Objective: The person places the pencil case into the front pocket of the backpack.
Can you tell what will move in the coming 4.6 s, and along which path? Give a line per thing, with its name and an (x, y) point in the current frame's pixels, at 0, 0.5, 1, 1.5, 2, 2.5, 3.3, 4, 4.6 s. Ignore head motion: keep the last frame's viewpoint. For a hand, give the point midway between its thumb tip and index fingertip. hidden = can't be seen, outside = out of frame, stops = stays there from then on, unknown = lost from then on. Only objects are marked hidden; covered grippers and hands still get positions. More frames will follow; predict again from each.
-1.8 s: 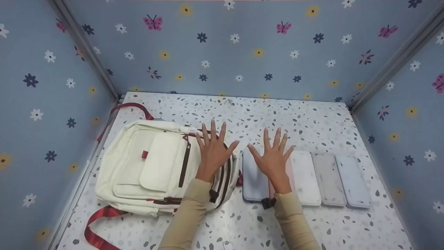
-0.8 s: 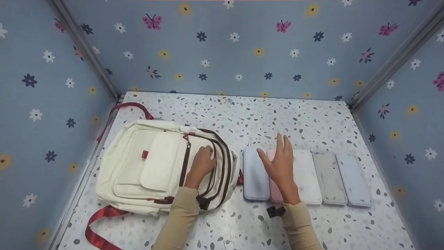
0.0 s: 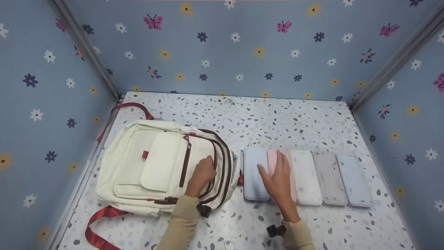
left hand: (207, 164) (208, 166) (204, 165) (196, 152) (181, 144) (173, 141) (167, 138) (165, 137) (162, 137)
right hand: (264, 154) (260, 162) (257, 168) (256, 171) (254, 174) (254, 175) (248, 183) (245, 184) (249, 185)

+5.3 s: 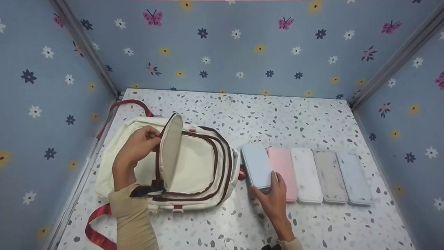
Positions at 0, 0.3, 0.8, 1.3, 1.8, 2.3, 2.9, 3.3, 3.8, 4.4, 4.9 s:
light blue pencil case: (257, 167) (258, 167) (261, 163) (258, 158) (239, 156) (222, 159) (208, 166) (205, 161) (196, 156) (189, 154) (186, 153)
right hand: (257, 176) (260, 174) (264, 172) (263, 166) (247, 164) (230, 165) (218, 169) (216, 163) (209, 157) (199, 154) (192, 152)

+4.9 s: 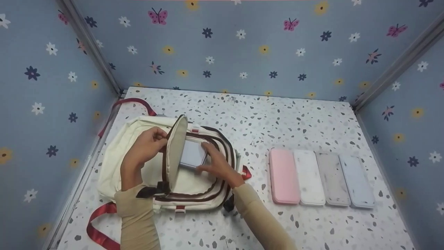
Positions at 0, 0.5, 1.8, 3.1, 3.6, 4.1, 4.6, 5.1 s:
right hand: (195, 152) (191, 152) (190, 157) (201, 149) (216, 144) (238, 145) (253, 147) (264, 151)

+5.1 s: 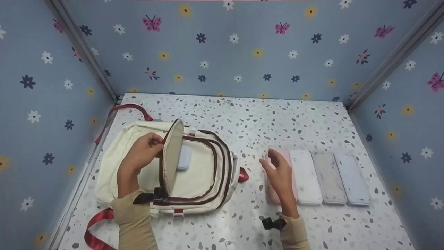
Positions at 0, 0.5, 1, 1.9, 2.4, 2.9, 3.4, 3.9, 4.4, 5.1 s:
right hand: (260, 152) (269, 155) (277, 165) (284, 180) (281, 181) (279, 186) (274, 189) (274, 189) (276, 186) (277, 183)

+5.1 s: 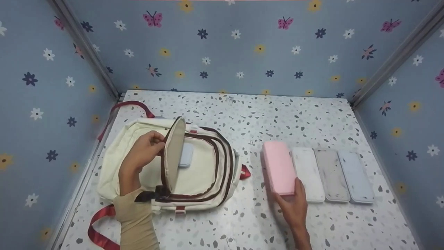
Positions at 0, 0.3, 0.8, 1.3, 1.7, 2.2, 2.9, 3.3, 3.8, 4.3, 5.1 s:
pink pencil case: (280, 168) (277, 166) (271, 163) (256, 165) (243, 168) (229, 176) (218, 185) (213, 189) (206, 190) (203, 186) (199, 182)
right hand: (279, 181) (278, 180) (273, 177) (260, 178) (251, 180) (240, 185) (230, 191) (225, 194) (218, 193) (216, 187) (214, 180)

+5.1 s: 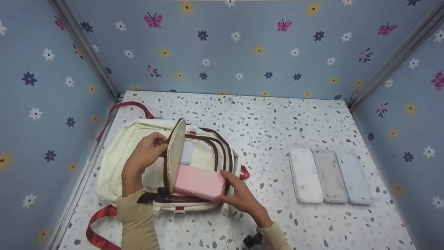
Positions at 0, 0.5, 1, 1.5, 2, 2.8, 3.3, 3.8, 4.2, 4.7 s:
pink pencil case: (198, 183) (193, 180) (189, 179) (187, 179) (186, 178) stops
right hand: (213, 181) (207, 178) (202, 175) (199, 174) (194, 173) (188, 174) (186, 173) (184, 174) (185, 174) (188, 175)

